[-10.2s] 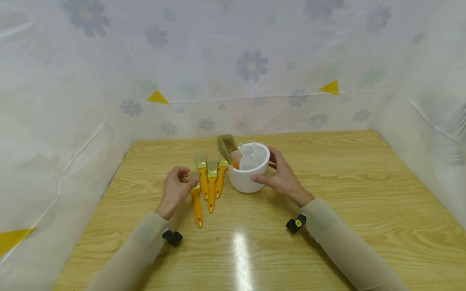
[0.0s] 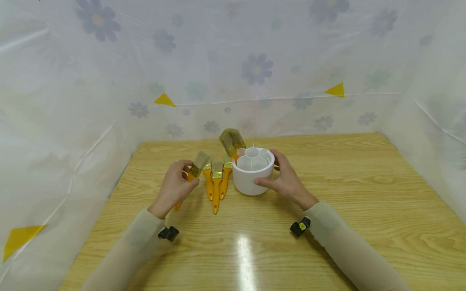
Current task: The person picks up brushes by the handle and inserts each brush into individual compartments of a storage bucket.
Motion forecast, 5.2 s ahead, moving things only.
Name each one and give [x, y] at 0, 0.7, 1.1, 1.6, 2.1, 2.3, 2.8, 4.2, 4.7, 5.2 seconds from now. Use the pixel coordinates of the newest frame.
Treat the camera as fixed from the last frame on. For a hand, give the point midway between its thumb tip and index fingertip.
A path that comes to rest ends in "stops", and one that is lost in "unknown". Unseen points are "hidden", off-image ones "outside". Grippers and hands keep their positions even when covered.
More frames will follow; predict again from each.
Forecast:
paintbrush with orange handle: [191, 176] [197, 177] [199, 177] [203, 175] [206, 172] [208, 171] [210, 166] [226, 150] [232, 148] [238, 143]
left hand: [198, 171] [203, 172] [205, 172] [209, 171] [212, 166] [214, 165] [217, 160] [232, 144] [239, 142] [243, 137]

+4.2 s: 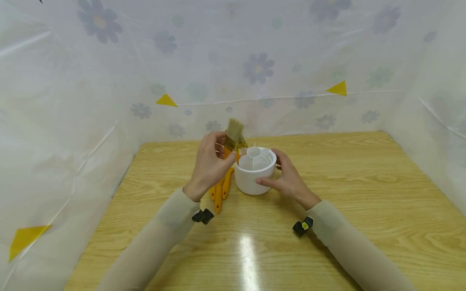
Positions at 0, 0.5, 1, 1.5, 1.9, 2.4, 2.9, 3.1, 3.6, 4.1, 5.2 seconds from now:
paintbrush with orange handle: [228, 150] [233, 147] [239, 143] [244, 138] [244, 134] [245, 134] [246, 139] [247, 141] [247, 143] [248, 147] [248, 155]
left hand: [234, 143] [240, 141] [245, 136] [248, 131] [248, 127] [250, 126] [250, 132] [251, 133] [252, 136] [253, 140] [253, 146]

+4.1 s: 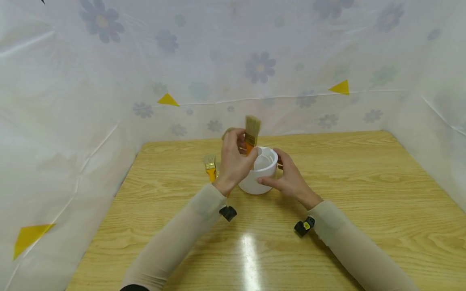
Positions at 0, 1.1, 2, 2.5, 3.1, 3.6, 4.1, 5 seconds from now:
paintbrush with orange handle: [250, 146] [250, 154] [248, 159] stops
left hand: [255, 139] [254, 146] [253, 150] [252, 154] [251, 156] [248, 157] [242, 160] [230, 164]

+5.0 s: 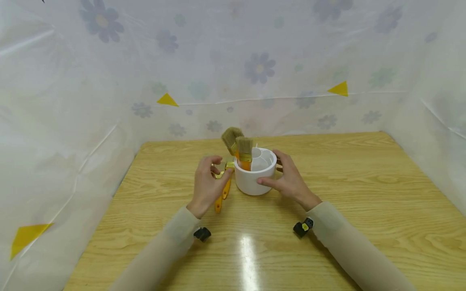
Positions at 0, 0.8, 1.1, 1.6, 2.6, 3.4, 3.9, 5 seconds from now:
left hand: [229, 164] [218, 167] [216, 166] [214, 166] [212, 165] [211, 165] [211, 167] [215, 170]

